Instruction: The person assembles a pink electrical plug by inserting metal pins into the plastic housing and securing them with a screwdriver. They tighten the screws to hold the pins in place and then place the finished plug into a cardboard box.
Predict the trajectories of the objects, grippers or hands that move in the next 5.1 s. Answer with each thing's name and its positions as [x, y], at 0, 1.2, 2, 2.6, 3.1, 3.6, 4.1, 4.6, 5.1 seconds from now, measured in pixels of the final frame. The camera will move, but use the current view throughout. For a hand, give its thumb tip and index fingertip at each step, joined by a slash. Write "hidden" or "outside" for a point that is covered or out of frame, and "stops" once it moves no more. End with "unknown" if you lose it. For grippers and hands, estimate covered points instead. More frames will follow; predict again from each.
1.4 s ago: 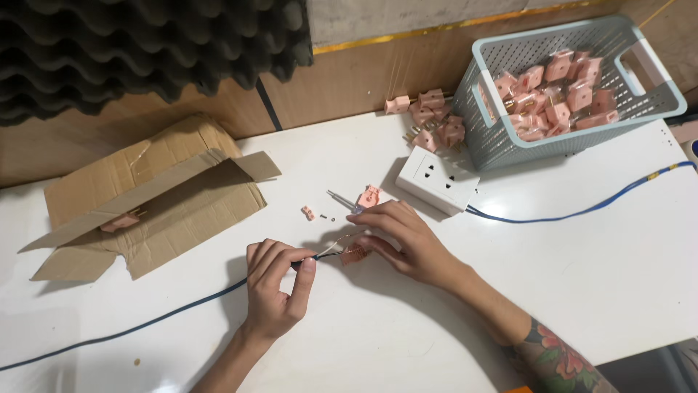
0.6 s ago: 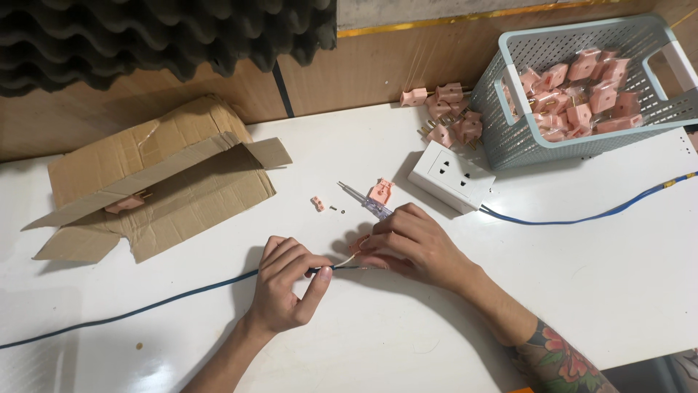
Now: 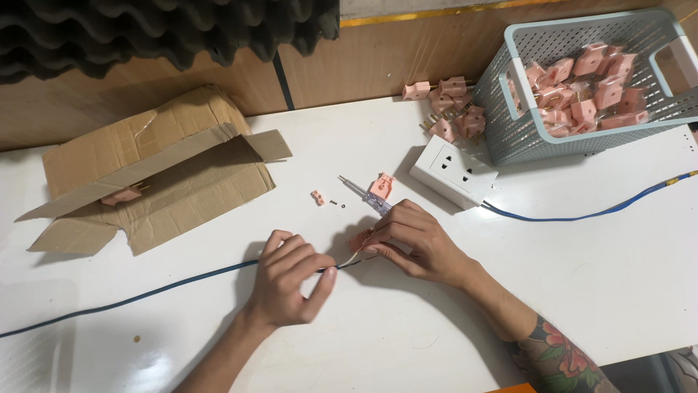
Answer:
brass plug pin: hidden [374, 245] [357, 249] [353, 249] [351, 249] [352, 248] [348, 247] [363, 233] [350, 250]
left hand: [332, 266]/[328, 271] [357, 257]/[340, 275] [349, 262]/[332, 272] [349, 260]/[339, 247] [348, 259]/[336, 246] [347, 257]/[336, 246] [345, 253]/[339, 243] [339, 249]/[335, 232] [342, 252]/[344, 250]
right hand: [372, 247]/[369, 247] [371, 237]/[367, 231] [373, 242]/[356, 241] [366, 247]/[356, 244] [368, 247]/[352, 241] [372, 242]/[353, 242] [355, 248]/[349, 244] [368, 231]/[360, 227] [360, 248]/[351, 244]

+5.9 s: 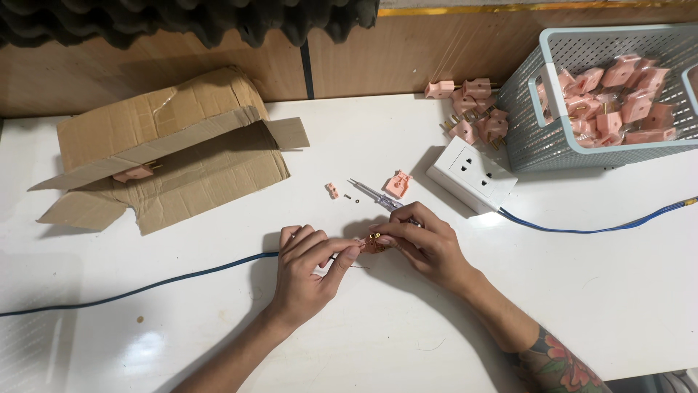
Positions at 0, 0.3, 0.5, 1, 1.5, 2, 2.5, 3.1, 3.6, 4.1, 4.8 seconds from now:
blue cable with stripped wire ends: [180, 278] [180, 279] [179, 280] [186, 278] [179, 281] [172, 282] [171, 282] [210, 272] [221, 269] [222, 267] [214, 268]

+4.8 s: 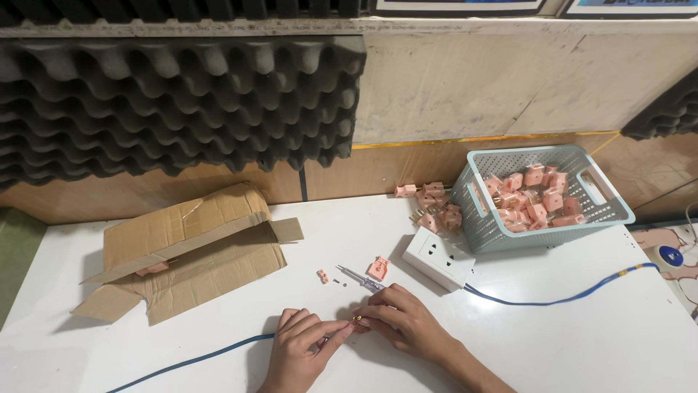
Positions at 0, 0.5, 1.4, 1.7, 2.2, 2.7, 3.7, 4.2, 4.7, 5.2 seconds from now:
blue cable with stripped wire ends: [218, 351] [220, 354] [228, 347] [221, 350] [232, 345] [264, 336] [267, 335] [231, 365] [198, 357] [191, 360]
left hand: [347, 327]/[346, 327] [349, 327]/[347, 328] [346, 324]/[345, 324] [348, 324]/[345, 325] [344, 322]/[341, 321] [337, 314]/[336, 320] [337, 312]/[337, 321] [346, 326]/[344, 323] stops

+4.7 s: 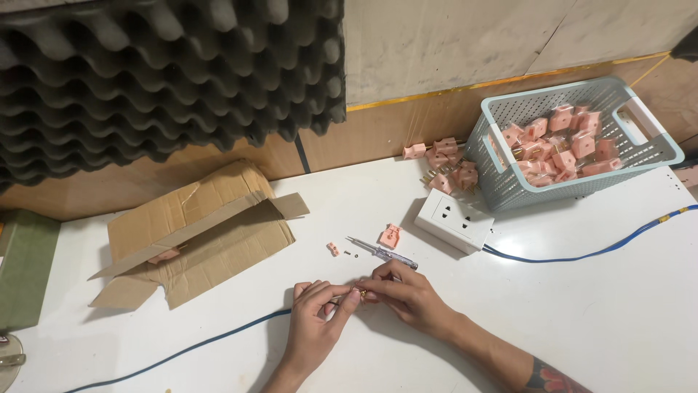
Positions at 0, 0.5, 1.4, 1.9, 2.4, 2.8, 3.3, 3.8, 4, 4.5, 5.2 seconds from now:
blue cable with stripped wire ends: [213, 340] [205, 343] [225, 337] [196, 349] [204, 345] [199, 345] [197, 346] [197, 344] [196, 347] [196, 344] [192, 349]
brass plug pin: [362, 293] [362, 295] [372, 279] [372, 285] [370, 286] [368, 285] [367, 287] [366, 287] [367, 288] [365, 289] [361, 298]
right hand: [373, 293]/[359, 281] [369, 296]/[363, 288] [381, 280]/[373, 274] [380, 284]/[372, 279] [382, 283]/[370, 280] [381, 282]/[371, 278] [380, 285]/[370, 280] [378, 285]/[369, 281] [380, 286]/[370, 283] [378, 287]/[368, 282] [370, 296]/[364, 291]

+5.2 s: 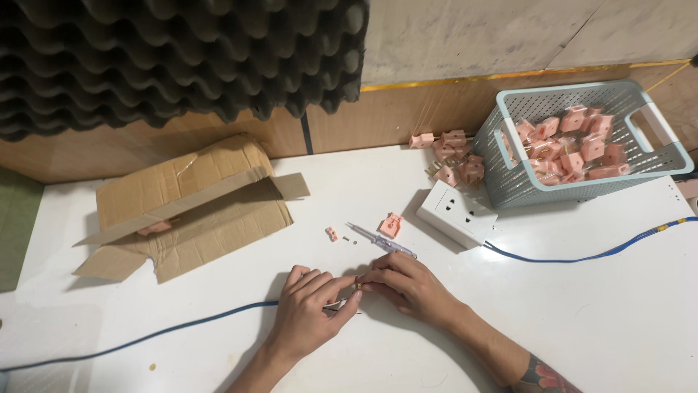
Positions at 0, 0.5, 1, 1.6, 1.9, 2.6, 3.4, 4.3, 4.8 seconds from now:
blue cable with stripped wire ends: [183, 325] [174, 331] [182, 328] [259, 305] [265, 305] [257, 306] [266, 304] [269, 302] [271, 301]
left hand: [359, 290]/[355, 284] [358, 292]/[353, 288] [349, 285]/[352, 282] [345, 281]/[347, 284] [350, 281]/[349, 283] [356, 282]/[354, 278] [357, 284]/[355, 275] [354, 280]/[352, 278] [353, 279]/[352, 277]

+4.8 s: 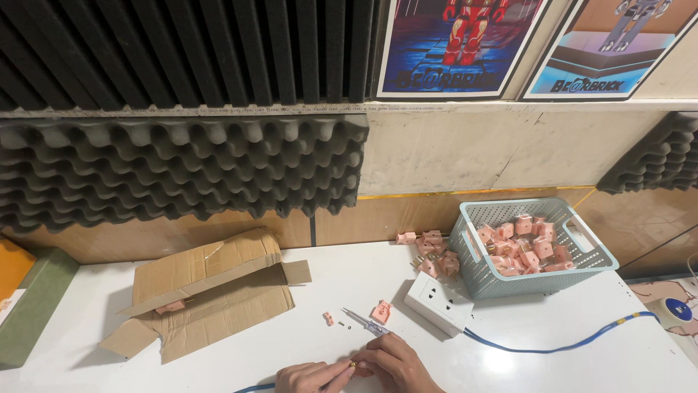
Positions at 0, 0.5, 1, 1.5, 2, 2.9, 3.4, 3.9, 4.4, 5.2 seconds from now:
blue cable with stripped wire ends: [268, 386] outside outside outside outside outside outside outside stops
left hand: [348, 364]/[347, 363] [349, 368]/[348, 360] [350, 370]/[343, 361] [350, 370]/[338, 372] [349, 369]/[340, 371] [347, 369]/[345, 363] [345, 367]/[344, 366] [347, 374]/[343, 353] stops
right hand: [359, 361]/[354, 356] [362, 366]/[353, 354] [366, 360]/[354, 357] [362, 365]/[355, 356] [363, 363]/[355, 357] [362, 366]/[353, 357] [368, 359]/[357, 354] [366, 362]/[357, 356] [364, 366]/[357, 361] [374, 366]/[352, 363]

